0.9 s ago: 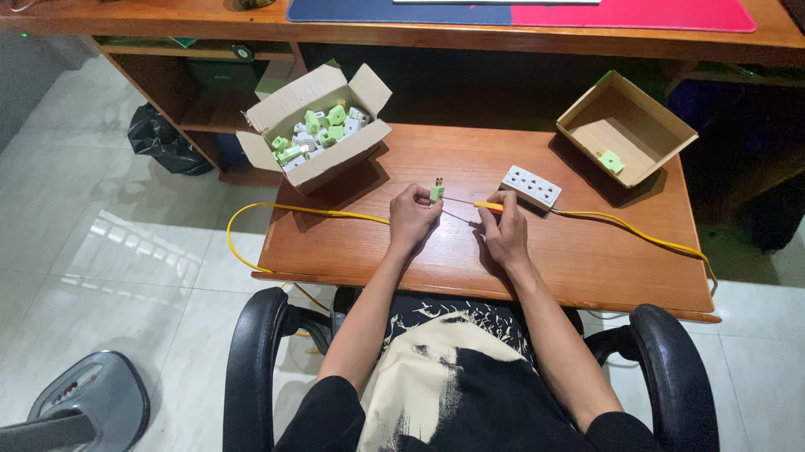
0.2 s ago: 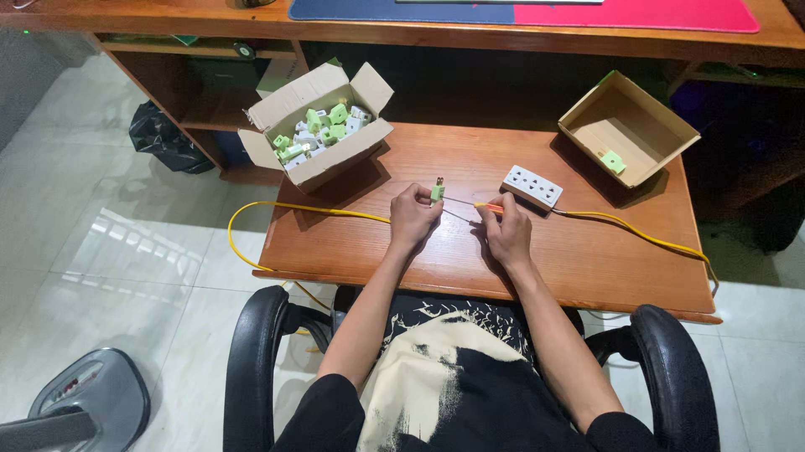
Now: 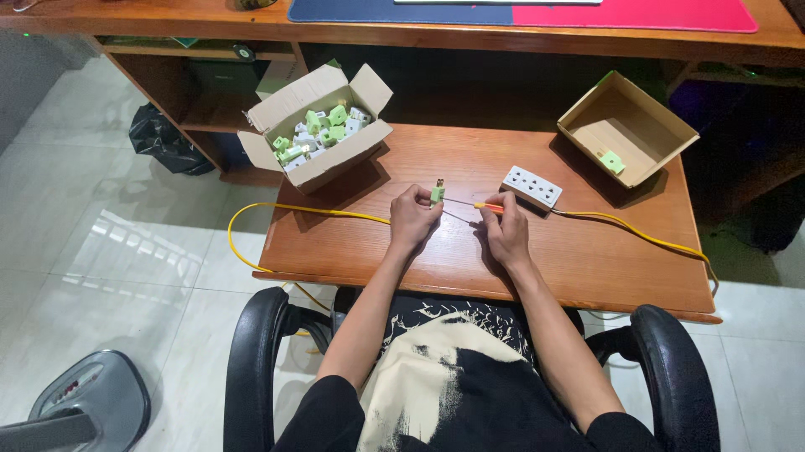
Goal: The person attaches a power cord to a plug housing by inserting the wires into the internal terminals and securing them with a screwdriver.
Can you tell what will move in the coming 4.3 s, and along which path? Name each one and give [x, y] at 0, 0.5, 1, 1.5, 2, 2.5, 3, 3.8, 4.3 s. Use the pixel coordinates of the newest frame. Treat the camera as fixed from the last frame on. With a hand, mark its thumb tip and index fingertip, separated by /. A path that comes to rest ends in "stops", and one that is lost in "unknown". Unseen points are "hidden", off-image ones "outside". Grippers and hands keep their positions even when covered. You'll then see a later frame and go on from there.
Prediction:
green plug: [438, 193] [436, 194] [437, 196] [438, 196] [437, 195] [425, 184] [431, 183] [444, 197] [447, 200]
yellow-handled screwdriver: [477, 205] [475, 207] [476, 208] [476, 208] [475, 210] [472, 172] [463, 157] stops
white power strip with yellow cord: [532, 187] [532, 187] [532, 187] [532, 187] [532, 187] [532, 187] [532, 187] [508, 200] [476, 208]
left hand: [442, 205]/[433, 195] [442, 205]/[433, 196] [442, 207]/[434, 198] [442, 207]/[434, 198] [442, 207]/[434, 197] [427, 195]/[421, 181] [427, 189]/[425, 165] [440, 205]/[441, 187] [437, 207]/[443, 193]
right hand: [479, 204]/[489, 204] [475, 206]/[489, 206] [474, 208]/[485, 206] [477, 204]/[489, 210] [476, 205]/[491, 215] [474, 172]/[476, 164] [469, 161]/[472, 152] [514, 220]/[524, 186] [486, 231]/[492, 196]

